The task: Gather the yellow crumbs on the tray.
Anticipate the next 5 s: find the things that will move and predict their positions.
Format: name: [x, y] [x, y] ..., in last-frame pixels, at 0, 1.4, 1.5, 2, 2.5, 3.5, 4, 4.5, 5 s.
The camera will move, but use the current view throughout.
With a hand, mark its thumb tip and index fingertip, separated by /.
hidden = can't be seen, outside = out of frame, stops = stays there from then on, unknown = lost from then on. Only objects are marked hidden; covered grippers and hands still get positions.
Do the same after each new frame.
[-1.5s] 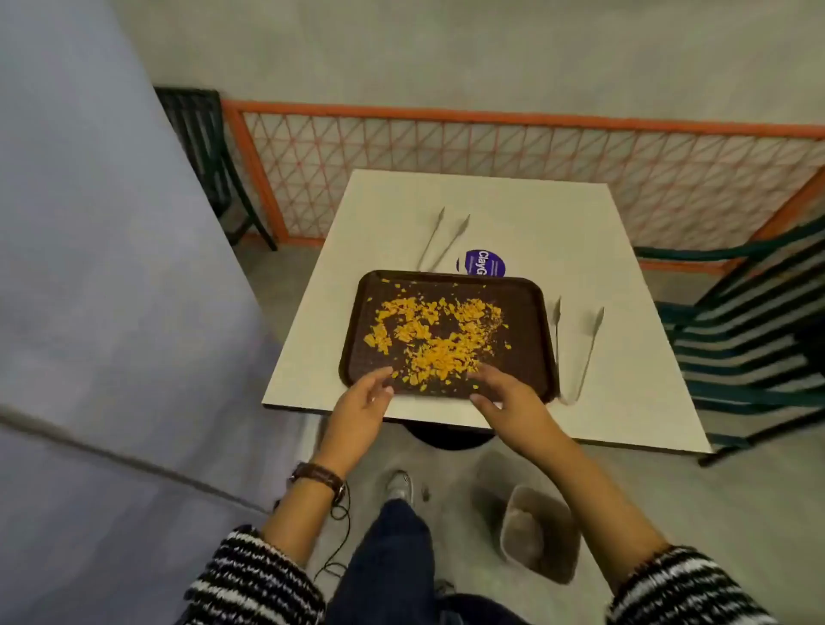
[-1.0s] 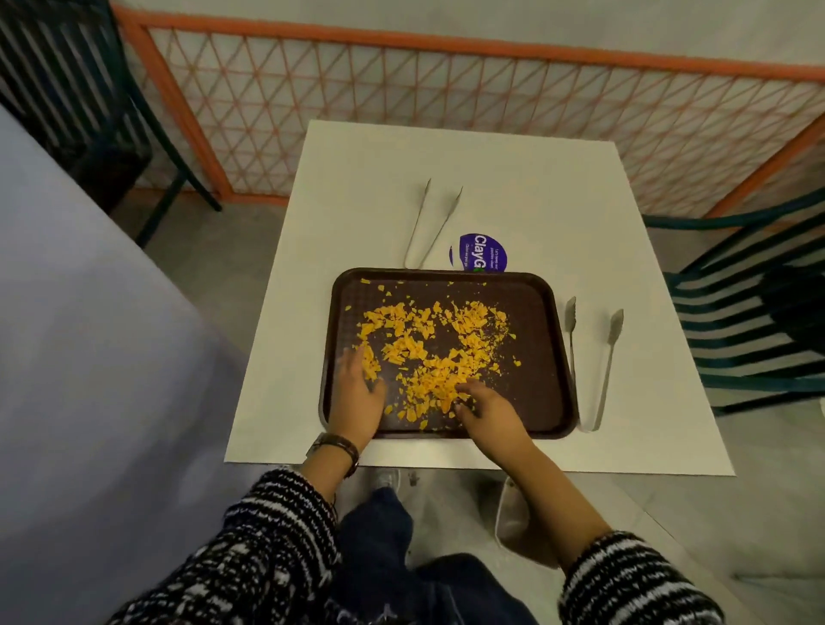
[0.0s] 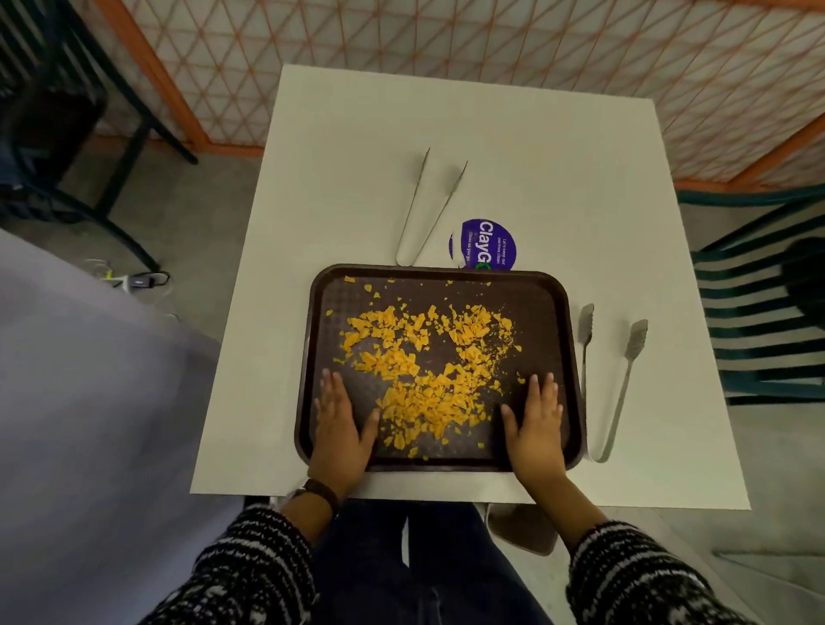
left hand: [377, 409]/[333, 370] [407, 383]/[373, 346] [427, 399]/[398, 356] [374, 353]/[337, 324] [399, 365]/[367, 328] [369, 323]/[335, 294] [426, 349]/[404, 310] [394, 304]/[360, 276] [415, 322]/[397, 286]
right hand: [505, 404]/[535, 374] [495, 372]/[520, 341] [509, 364]/[536, 340] [450, 383]/[473, 345] [462, 358]/[491, 327] [439, 359]/[459, 319] [474, 322]/[498, 295] [479, 323]/[495, 295] [429, 317]/[447, 284]

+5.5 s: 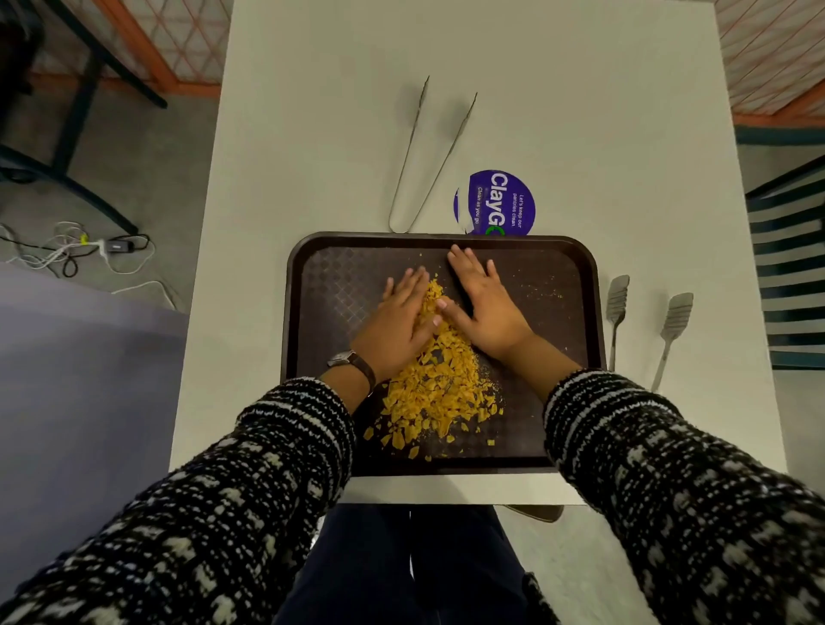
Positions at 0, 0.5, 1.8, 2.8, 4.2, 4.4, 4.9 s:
left hand: [439, 311]/[425, 268] [412, 310]/[392, 267] [362, 305]/[338, 268] [446, 326]/[447, 289] [364, 323]/[346, 288] [366, 325]/[349, 290] [376, 296]/[352, 265]
right hand: [439, 299]/[451, 253] [437, 279]/[438, 256] [482, 292]/[488, 265] [488, 309]/[517, 281] [441, 291]/[432, 277] [436, 297]/[436, 270] [539, 357]/[549, 332]

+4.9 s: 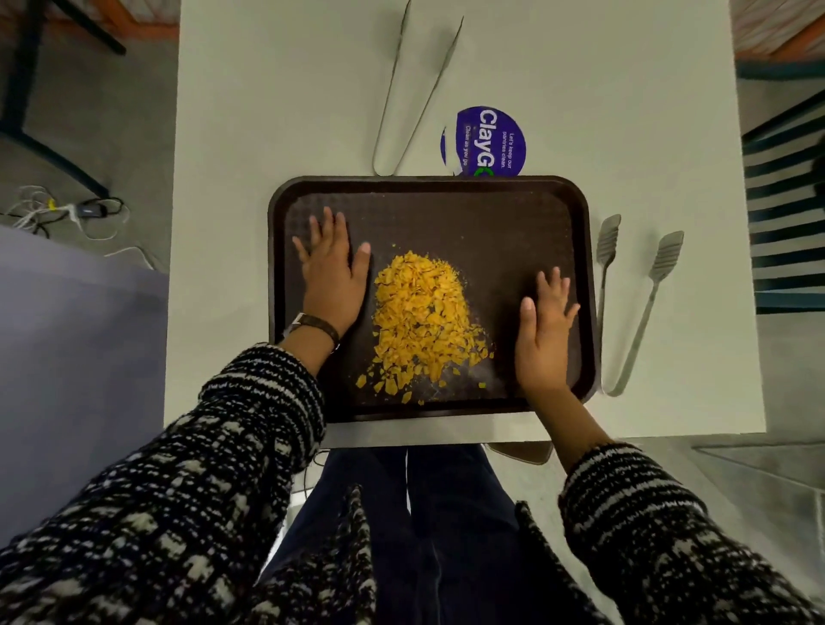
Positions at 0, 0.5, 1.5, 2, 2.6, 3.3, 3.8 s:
yellow crumbs: [421, 322] [405, 321] [412, 321] [389, 319] [388, 321] [392, 313] [388, 310]
brown plastic tray: [433, 296] [433, 296] [433, 296] [408, 291] stops
left hand: [363, 243]/[336, 212] [377, 278]/[371, 246] [345, 314]/[312, 281] [360, 331]/[323, 299] [345, 402]/[299, 306] [388, 363]/[359, 267] [393, 387]/[345, 291]
right hand: [529, 299]/[539, 275] [422, 291]/[440, 255] [517, 336]/[556, 324] [416, 341]/[438, 293] [429, 388]/[443, 292] [411, 395]/[435, 297] [402, 401]/[434, 299]

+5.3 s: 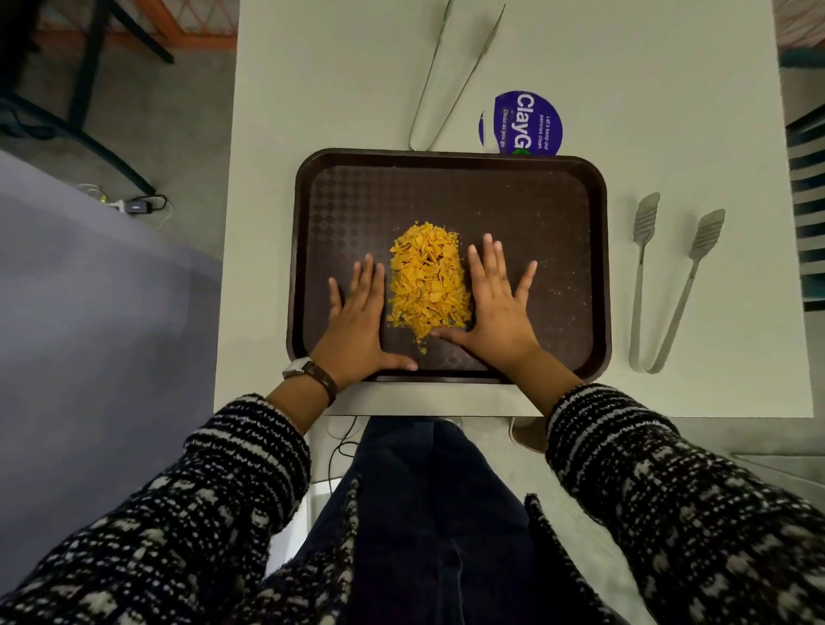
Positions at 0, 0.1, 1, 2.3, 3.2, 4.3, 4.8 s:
yellow crumbs: [427, 280] [427, 278] [423, 278] [428, 267] [429, 257] [442, 262] [491, 317]
left hand: [420, 367]/[380, 262] [428, 368]/[385, 265] [420, 358]/[369, 265] [407, 287]/[425, 264] [431, 262]/[408, 226] [420, 228]/[440, 216] [503, 362]/[527, 358]
right hand: [430, 330]/[471, 245] [433, 318]/[479, 238] [457, 305]/[480, 253] [447, 291]/[437, 287] [420, 263]/[445, 233] [463, 224]/[440, 220] [546, 366]/[523, 347]

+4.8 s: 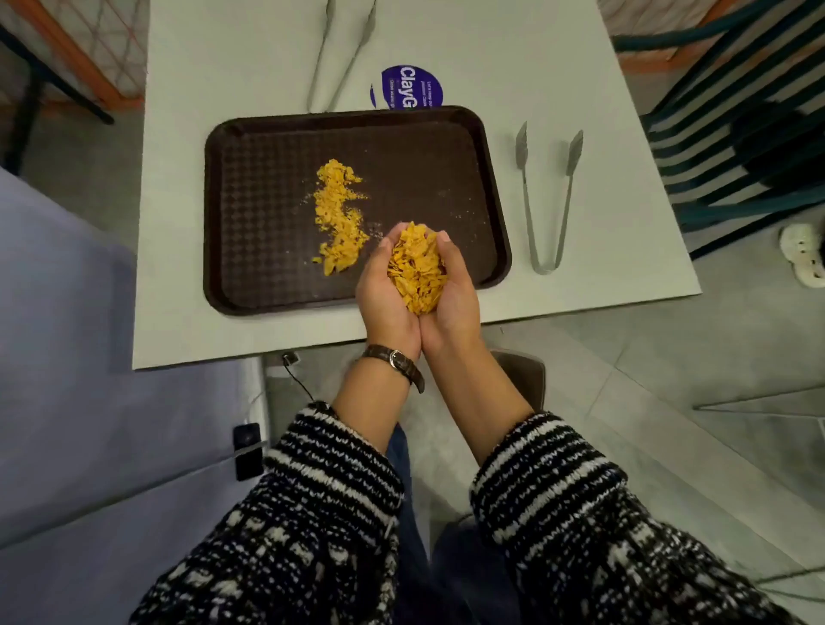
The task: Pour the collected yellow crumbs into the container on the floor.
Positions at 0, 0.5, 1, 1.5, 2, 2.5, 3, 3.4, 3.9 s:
yellow crumbs: [416, 268] [520, 398] [517, 397] [506, 388] [340, 216] [340, 216] [340, 216] [340, 217] [334, 253]
left hand: [394, 243]/[411, 230] [545, 397]/[567, 393] [529, 385]/[539, 388] [517, 379]/[517, 381] [590, 371]/[599, 362] [374, 279]/[391, 262] [301, 202]/[311, 190] [281, 208]/[283, 199] [275, 219]/[279, 204]
right hand: [431, 239]/[413, 233] [578, 401]/[558, 389] [539, 392]/[533, 388] [540, 392]/[530, 388] [648, 391]/[624, 373] [510, 283]/[472, 278] [395, 178]/[366, 182] [335, 129]/[319, 154] [308, 200]/[306, 218]

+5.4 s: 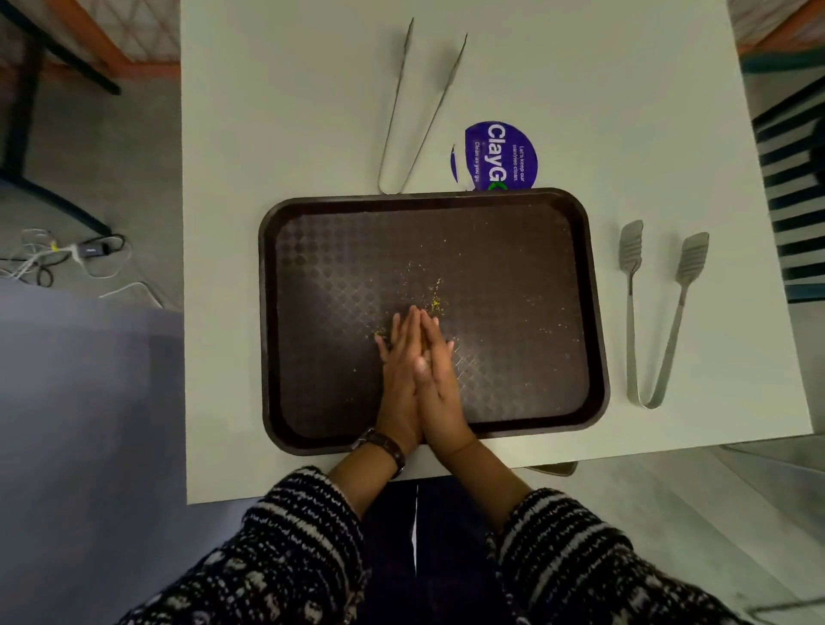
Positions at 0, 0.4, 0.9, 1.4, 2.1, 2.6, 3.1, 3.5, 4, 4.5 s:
yellow crumbs: hidden [427, 350] [518, 376] [718, 525] [560, 440] [560, 440] [560, 440] [560, 440] [416, 353] [402, 364]
left hand: [450, 349]/[422, 307] [412, 339]/[424, 314] [495, 373]/[521, 348] [714, 510]/[736, 501] [578, 452]/[574, 448] [579, 448]/[570, 443] [639, 542]/[644, 511] [416, 363]/[426, 339] [360, 346]/[374, 325] [349, 345]/[360, 325]
right hand: [427, 339]/[424, 321] [470, 333]/[426, 321] [565, 370]/[541, 358] [754, 532]/[749, 519] [591, 452]/[563, 433] [621, 453]/[598, 434] [709, 566]/[676, 541] [441, 403]/[459, 341] [411, 403]/[414, 320] [385, 412]/[388, 326]

